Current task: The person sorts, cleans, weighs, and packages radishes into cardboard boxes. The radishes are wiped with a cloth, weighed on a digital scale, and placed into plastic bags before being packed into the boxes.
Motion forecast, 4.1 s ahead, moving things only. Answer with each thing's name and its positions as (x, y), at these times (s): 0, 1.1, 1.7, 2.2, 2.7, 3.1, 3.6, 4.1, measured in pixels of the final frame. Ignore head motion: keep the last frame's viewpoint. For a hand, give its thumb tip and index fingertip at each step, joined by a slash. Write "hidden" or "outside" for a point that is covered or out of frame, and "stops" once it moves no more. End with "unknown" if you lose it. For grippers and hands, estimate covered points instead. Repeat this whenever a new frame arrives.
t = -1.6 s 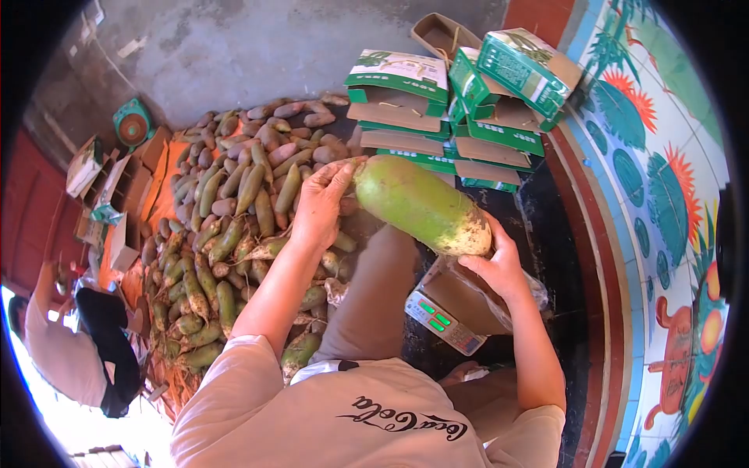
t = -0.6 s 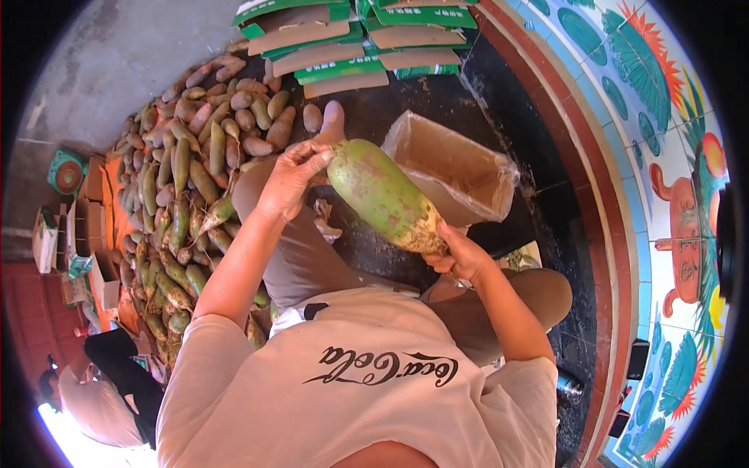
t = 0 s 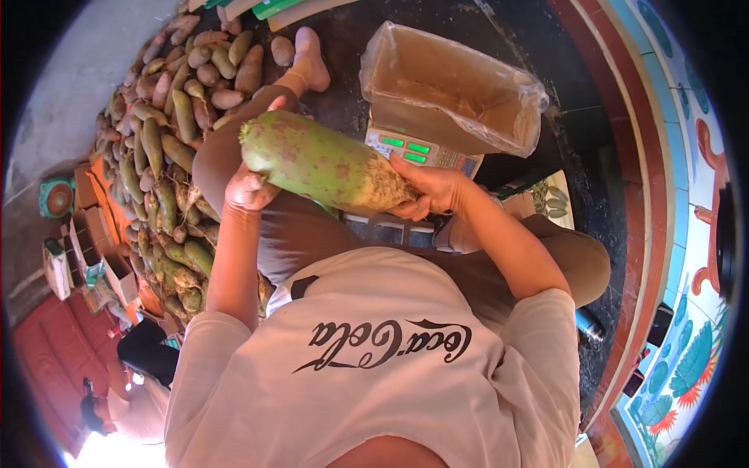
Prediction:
large fat green radish: (325, 164) (247, 80) (276, 117) (311, 146) (309, 143) (298, 140) (299, 140) (311, 152)
dirty white cloth: hidden (301, 153) (302, 108) (373, 137) (379, 156) (350, 170) (322, 159) (380, 164)
left hand: (260, 180)/(287, 100) (210, 73)/(215, 71) (255, 108)/(262, 95) (273, 123)/(281, 105) (260, 112)/(277, 97) (254, 114)/(267, 104) (282, 122)/(283, 109) (280, 131)/(283, 112)
right hand: (392, 152)/(373, 203) (318, 180)/(318, 166) (308, 146)/(310, 95) (378, 129)/(368, 124) (373, 149)/(365, 139) (359, 192)/(351, 144) (333, 172)/(332, 115) (379, 169)/(380, 148)

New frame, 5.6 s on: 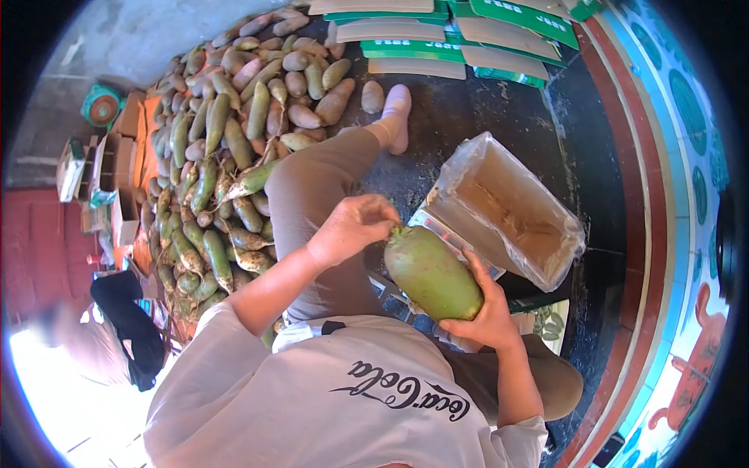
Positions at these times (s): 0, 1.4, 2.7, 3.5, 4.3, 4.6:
large fat green radish: (432, 273) (508, 204) (484, 190) hidden hidden hidden
left hand: (391, 231)/(398, 222) (456, 231)/(473, 209) (462, 230)/(470, 198) (266, 272)/(258, 266) (304, 311)/(286, 294) (289, 304)/(272, 286)
right hand: (447, 322)/(466, 251) (511, 220)/(520, 179) (563, 247)/(566, 225) (523, 270)/(524, 263) (475, 275)/(478, 260) (476, 272)/(479, 257)

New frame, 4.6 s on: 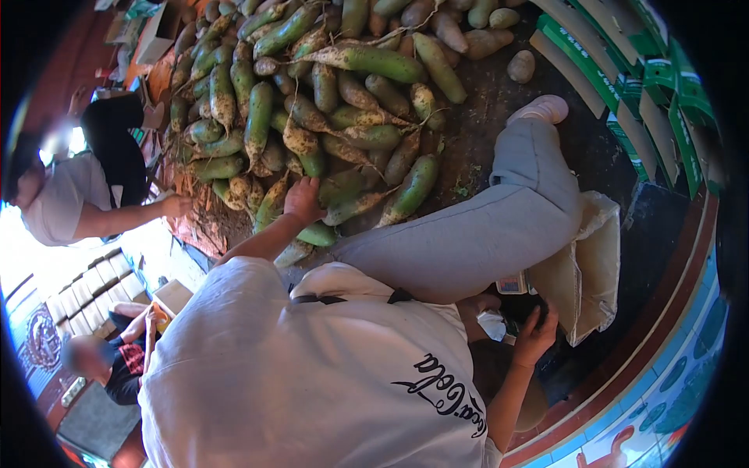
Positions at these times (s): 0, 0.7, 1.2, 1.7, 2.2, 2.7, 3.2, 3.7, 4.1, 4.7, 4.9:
blotchy green radish: (341, 187) (593, 462) (433, 431) (417, 397) (425, 397) (427, 397) (429, 396) hidden hidden hidden hidden
left hand: (323, 212)/(314, 183) (557, 450)/outside (598, 360)/(628, 339) (619, 149)/(620, 119) (522, 82)/(516, 62) (417, 74)/(411, 56) (357, 115)/(351, 105) (308, 167)/(302, 151) (301, 186)/(292, 179) (317, 215)/(303, 189) (326, 211)/(314, 184)
right hand: (540, 309)/(549, 300) outside/(597, 455) (437, 431)/(437, 426) (417, 399)/(416, 391) (425, 383)/(427, 391) (425, 390)/(430, 398) (426, 404)/(432, 406) (530, 434)/(539, 437) (572, 400)/(586, 399) (548, 390)/(559, 388) (542, 391)/(552, 391)

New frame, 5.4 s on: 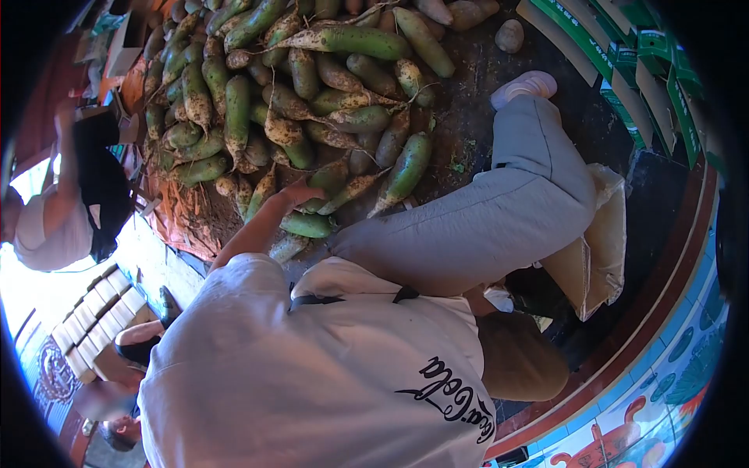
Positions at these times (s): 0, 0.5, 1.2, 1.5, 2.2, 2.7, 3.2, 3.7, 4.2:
green radish with long thin root: (326, 184) (316, 182) (599, 304) (579, 256) (526, 212) (515, 214) (509, 243) (511, 242) (518, 241)
dirty white cloth: (471, 251) (471, 251) (471, 251) (471, 251) (464, 229) (500, 253) (537, 223) (554, 227) (560, 240)
left hand: (327, 197)/(316, 179) (309, 175)/(315, 175) (618, 306)/(602, 265) (599, 246)/(583, 204) (544, 183)/(531, 176) (522, 207)/(513, 176) (519, 234)/(516, 197) (517, 237)/(516, 202) (520, 249)/(521, 199)
right hand: (526, 393)/(531, 394) (576, 419)/(576, 417) (637, 332)/(632, 267) (594, 258)/(606, 232) (449, 254)/(458, 243) (507, 250)/(505, 246) (524, 237)/(532, 220) (543, 243)/(547, 218) (556, 230)/(553, 211)

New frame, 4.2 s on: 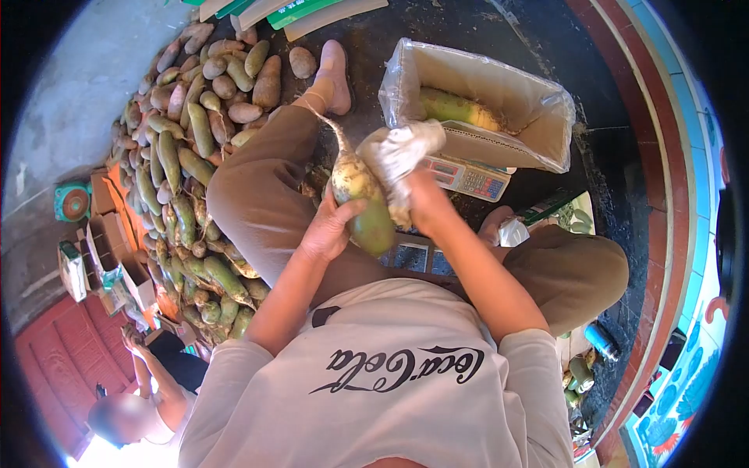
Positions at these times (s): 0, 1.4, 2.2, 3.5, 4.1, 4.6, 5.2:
green radish with long thin root: (363, 205) (357, 200) (377, 214) (348, 189) (345, 190) (350, 197) (492, 153)
dirty white cloth: (401, 158) (400, 214) (391, 171) (414, 227) stops
left hand: (372, 208)/(356, 171) (358, 191)/(349, 169) (343, 172)/(358, 168) (290, 157)/(320, 149) (287, 161)/(320, 153) (295, 153)/(321, 151) (450, 194)/(440, 115)
right hand: (388, 156)/(378, 147) (394, 215)/(395, 179) (386, 170)/(376, 169) (393, 228)/(403, 219) (392, 223)/(399, 213) (405, 239)/(410, 191) (470, 194)/(497, 123)

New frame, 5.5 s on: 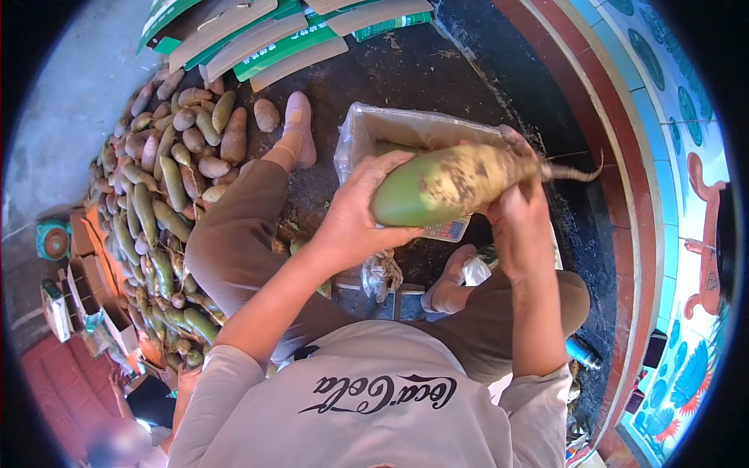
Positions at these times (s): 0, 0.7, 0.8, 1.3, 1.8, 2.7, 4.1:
green radish with long thin root: (449, 185) (419, 165) (409, 174) (390, 185) (382, 185) hidden hidden
plastic-lined cardboard box: (421, 146) (421, 146) (431, 159) (427, 161) (428, 163) (424, 163) (424, 168)
left hand: (420, 232)/(409, 157) (390, 217)/(395, 168) (379, 232)/(388, 197) (376, 245)/(384, 204) (380, 252)/(384, 213) (373, 211)/(376, 213) (216, 322)/(204, 332)
right hand: (498, 189)/(493, 142) (444, 187)/(434, 143) (435, 192)/(428, 153) (416, 195)/(412, 175) (397, 203)/(398, 177) (406, 186)/(404, 178) (415, 233)/(407, 205)

